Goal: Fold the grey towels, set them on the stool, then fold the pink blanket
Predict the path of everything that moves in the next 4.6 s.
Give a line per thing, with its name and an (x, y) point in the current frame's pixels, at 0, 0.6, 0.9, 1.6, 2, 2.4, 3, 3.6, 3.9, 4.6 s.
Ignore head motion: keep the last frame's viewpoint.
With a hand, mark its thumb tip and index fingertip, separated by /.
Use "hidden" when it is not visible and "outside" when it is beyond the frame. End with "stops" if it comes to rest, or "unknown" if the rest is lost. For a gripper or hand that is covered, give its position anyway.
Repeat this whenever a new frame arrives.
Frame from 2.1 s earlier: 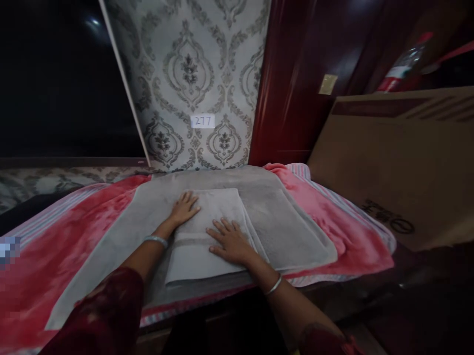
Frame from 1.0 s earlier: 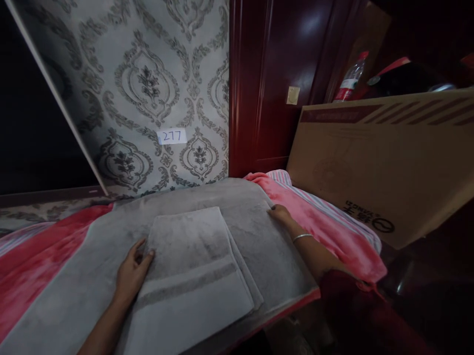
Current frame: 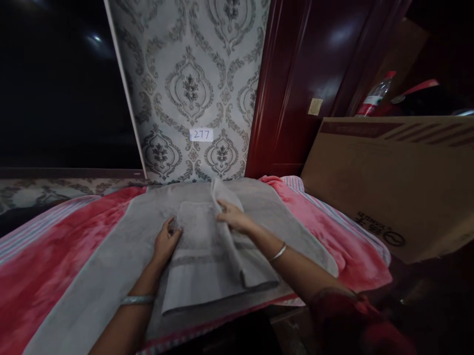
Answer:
left hand: (181, 228)/(174, 218) (181, 229)/(176, 220) (181, 230)/(177, 220) (178, 230)/(175, 220) (221, 227)/(224, 216) (220, 222)/(219, 210) (216, 214)/(211, 205) (206, 242)/(212, 228) (195, 246)/(195, 232) (179, 266)/(176, 250)
right hand: (218, 220)/(215, 203) (201, 235)/(197, 222) (197, 233)/(194, 225) (188, 275)/(187, 254) (207, 276)/(200, 255) (206, 279)/(199, 256) (207, 278)/(200, 255) (210, 275)/(205, 256) (218, 289)/(211, 267) (202, 296)/(195, 258)

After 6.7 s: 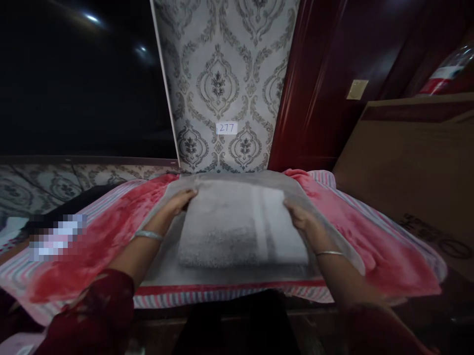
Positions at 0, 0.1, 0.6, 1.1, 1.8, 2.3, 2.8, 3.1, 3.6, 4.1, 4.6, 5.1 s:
small grey striped towel: (238, 223) (238, 232) (237, 231) (230, 226) stops
left hand: (203, 193)/(198, 196) (202, 203)/(196, 206) (201, 211)/(199, 201) (196, 206)/(190, 200) (192, 228)/(188, 214) (212, 209)/(209, 201) (215, 214)/(211, 205) (215, 213)/(211, 205) unknown
right hand: (282, 203)/(276, 201) (274, 211)/(270, 209) (271, 216)/(275, 205) (269, 212)/(269, 205) (273, 236)/(271, 223) (226, 209)/(226, 198) (245, 206)/(247, 200) (251, 206)/(254, 201) (234, 234)/(235, 222) (253, 234)/(254, 222) stops

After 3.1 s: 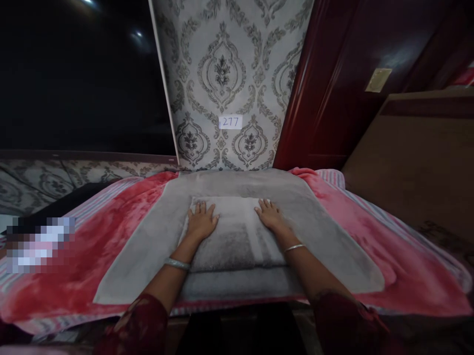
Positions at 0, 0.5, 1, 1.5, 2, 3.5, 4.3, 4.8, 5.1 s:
right hand: (257, 208)/(259, 201) (239, 240)/(240, 226) (259, 240)/(261, 225) (260, 241)/(261, 227) (261, 242)/(261, 228) (198, 214)/(193, 206) (216, 231)/(208, 219) (229, 211)/(227, 202) (228, 218)/(227, 207)

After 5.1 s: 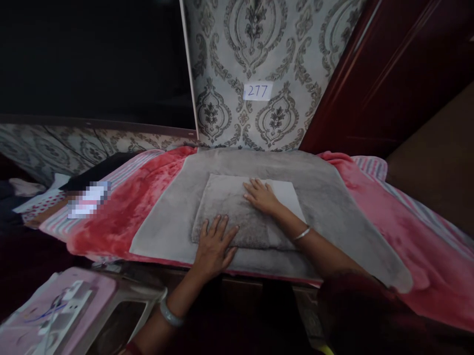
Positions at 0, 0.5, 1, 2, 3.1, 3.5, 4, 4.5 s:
left hand: (234, 246)/(238, 228) (223, 237)/(226, 219) (222, 236)/(224, 218) (225, 236)/(222, 214) unknown
right hand: (243, 196)/(243, 186) (239, 232)/(239, 212) (262, 234)/(262, 215) (272, 236)/(266, 219) (269, 192)/(271, 184) (274, 192)/(276, 184) (286, 203)/(287, 192) (274, 224)/(276, 210)

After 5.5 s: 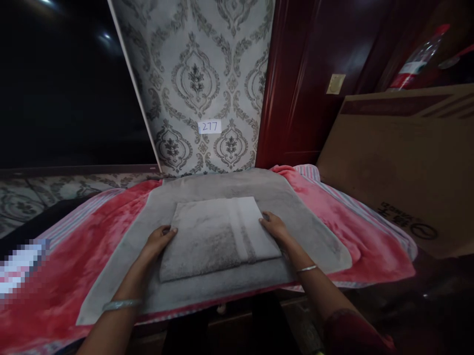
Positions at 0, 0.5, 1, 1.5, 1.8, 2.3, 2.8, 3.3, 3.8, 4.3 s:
small grey striped towel: (218, 235) (219, 234) (217, 240) (217, 246) stops
left hand: (178, 228)/(174, 229) (182, 226)/(178, 231) (174, 227)/(171, 226) (178, 220)/(175, 217) (174, 223)/(173, 218) (209, 223)/(203, 212) (210, 226)/(204, 214) (199, 251)/(196, 234) (205, 275)/(205, 250) (194, 292)/(200, 267)
right hand: (260, 219)/(260, 212) (253, 215)/(256, 220) (256, 223)/(254, 222) (252, 215)/(252, 215) (257, 217)/(255, 213) (229, 216)/(233, 206) (230, 218)/(234, 209) (212, 227)/(208, 216) (207, 223)/(204, 212) (178, 247)/(170, 234)

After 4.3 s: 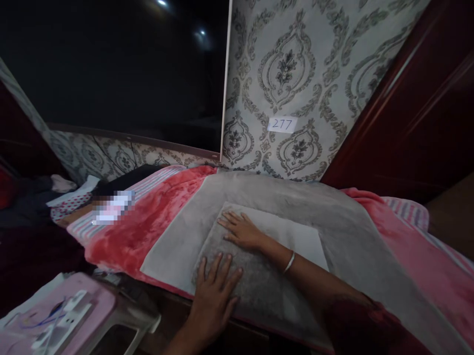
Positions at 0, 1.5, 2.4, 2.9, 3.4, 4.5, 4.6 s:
left hand: (231, 291)/(243, 271) (236, 288)/(243, 270) (277, 313)/(285, 292) (267, 311)/(277, 283) (249, 290)/(257, 256) (238, 223)/(235, 209) (246, 225)/(246, 212)
right hand: (222, 237)/(217, 221) (256, 226)/(254, 213) (258, 221)/(256, 210) (276, 258)/(270, 239) (276, 277)/(271, 253) (273, 278)/(266, 258) (272, 274)/(266, 257)

